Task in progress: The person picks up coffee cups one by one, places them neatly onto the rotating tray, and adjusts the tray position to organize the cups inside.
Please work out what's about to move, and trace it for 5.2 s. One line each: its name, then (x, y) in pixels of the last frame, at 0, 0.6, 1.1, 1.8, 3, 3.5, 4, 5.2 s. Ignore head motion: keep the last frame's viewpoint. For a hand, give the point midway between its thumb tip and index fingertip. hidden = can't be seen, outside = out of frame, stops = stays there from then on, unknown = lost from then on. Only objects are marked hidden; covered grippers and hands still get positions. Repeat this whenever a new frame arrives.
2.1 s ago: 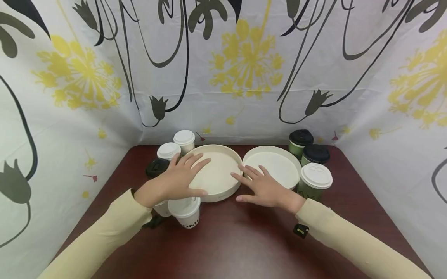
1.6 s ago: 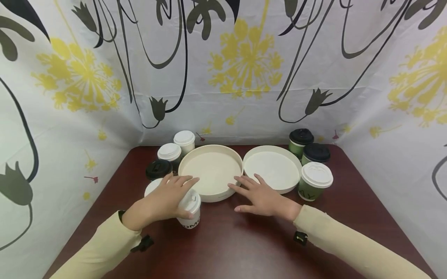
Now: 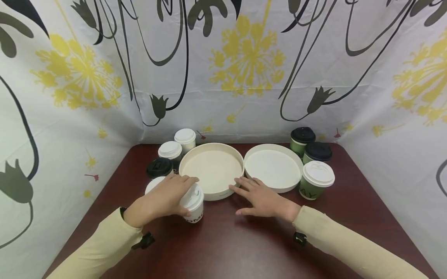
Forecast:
white paper coffee cup with white lid: (191, 204) (198, 193) (200, 183) (203, 172) (207, 173) (208, 173) (210, 174) (211, 176)
left hand: (198, 196) (205, 186) (206, 176) (210, 165) (215, 168) unknown

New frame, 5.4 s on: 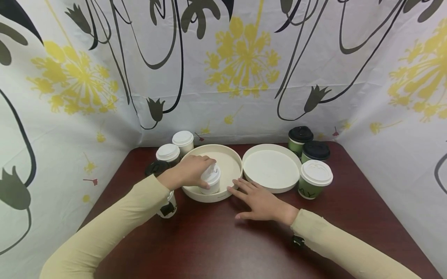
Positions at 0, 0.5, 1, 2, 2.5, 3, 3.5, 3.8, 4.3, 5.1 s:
left hand: (217, 174) (217, 174) (217, 174) (221, 171) (227, 190) (227, 216) unknown

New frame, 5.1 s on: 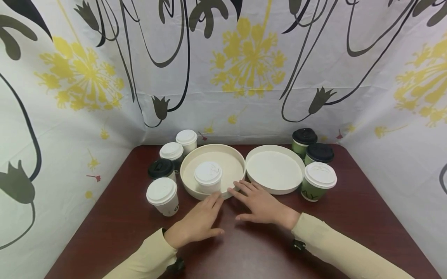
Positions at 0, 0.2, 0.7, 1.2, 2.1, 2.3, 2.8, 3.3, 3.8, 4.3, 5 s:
white paper coffee cup with white lid: (209, 177) (209, 177) (206, 177) (204, 177) (201, 176) (201, 176) (199, 176) (197, 176) stops
right hand: (236, 204) (236, 203) (242, 197) (244, 197) (240, 201) (242, 199) (243, 197) (244, 197) (243, 200) (243, 200) (244, 193)

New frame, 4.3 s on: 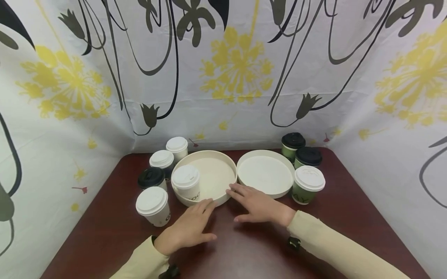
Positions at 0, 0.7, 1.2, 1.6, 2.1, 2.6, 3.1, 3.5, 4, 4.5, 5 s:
left hand: (220, 219) (215, 219) (213, 219) (213, 218) (205, 209) (181, 196) (170, 198) (167, 200) (165, 199) (164, 197) (162, 197)

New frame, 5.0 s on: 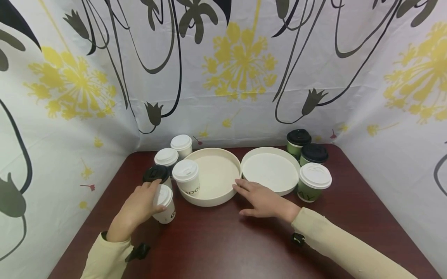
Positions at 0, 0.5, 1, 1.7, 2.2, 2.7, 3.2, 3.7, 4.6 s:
white paper coffee cup with white lid: (160, 204) (160, 204) (165, 204) (171, 205) (180, 205) (192, 202) (202, 198) (210, 191) (214, 179)
left hand: (167, 195) (166, 194) (171, 194) (178, 194) (186, 195) (199, 192) (212, 187) (217, 181) (221, 169)

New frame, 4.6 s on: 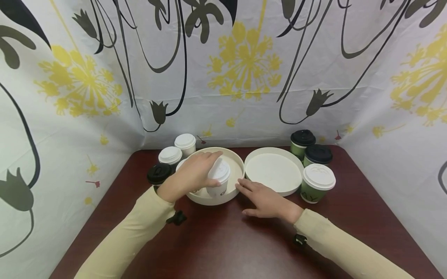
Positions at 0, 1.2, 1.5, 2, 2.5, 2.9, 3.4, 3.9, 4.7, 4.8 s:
left hand: (224, 168) (224, 169) (223, 170) (223, 172) (223, 173) (223, 173) (221, 173) (221, 171) (216, 170) (215, 172)

